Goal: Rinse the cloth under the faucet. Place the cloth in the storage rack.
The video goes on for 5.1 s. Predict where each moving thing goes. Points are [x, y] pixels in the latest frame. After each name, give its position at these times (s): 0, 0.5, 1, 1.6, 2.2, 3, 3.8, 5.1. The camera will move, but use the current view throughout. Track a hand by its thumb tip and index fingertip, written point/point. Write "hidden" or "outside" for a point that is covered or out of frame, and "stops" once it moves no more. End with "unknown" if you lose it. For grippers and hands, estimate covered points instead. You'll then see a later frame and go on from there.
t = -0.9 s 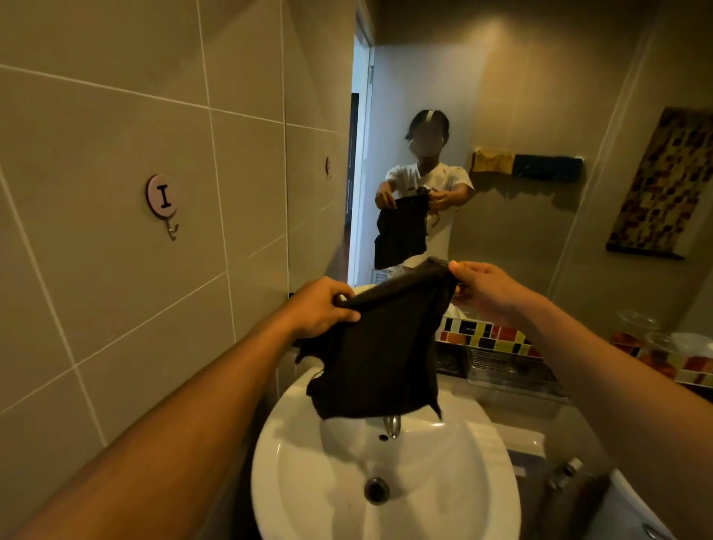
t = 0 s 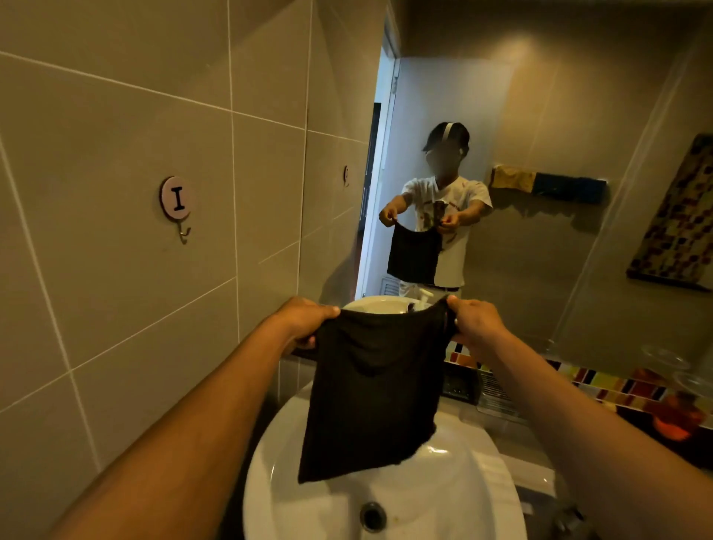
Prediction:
black cloth: [375, 387] [377, 373] [371, 373] [386, 357] [349, 401] [406, 422] [395, 489] [479, 492]
left hand: [338, 310]/[331, 323] [377, 289]/[377, 296] [361, 293]/[366, 297] [367, 293]/[372, 299] [363, 303]/[368, 309] [399, 409]/[372, 401] [396, 437]/[368, 406] [464, 449]/[464, 450]
right hand: [446, 298]/[439, 309] [392, 295]/[387, 299] [397, 299]/[387, 293] [434, 298]/[429, 299] [382, 383]/[386, 361] [412, 355]/[410, 332] [430, 447]/[426, 441] [509, 464]/[502, 462]

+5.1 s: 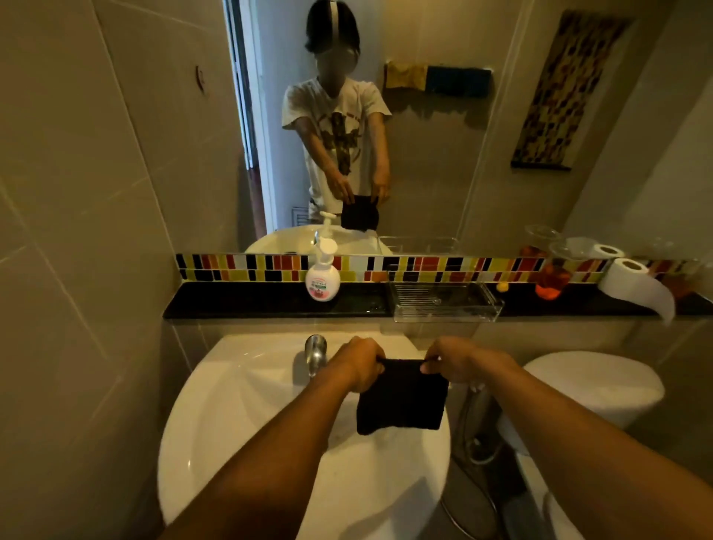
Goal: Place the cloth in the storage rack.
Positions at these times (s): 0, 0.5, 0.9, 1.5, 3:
black cloth: [402, 395] [437, 293] [441, 277] [418, 294] [418, 294]
left hand: [381, 366]/[383, 365] [422, 261]/[422, 258] [427, 243]/[427, 243] [415, 285]/[407, 292] outside/[315, 525]
right hand: [424, 366]/[419, 365] [470, 269]/[466, 267] [472, 247]/[470, 249] [453, 295]/[444, 298] [371, 510]/[371, 482]

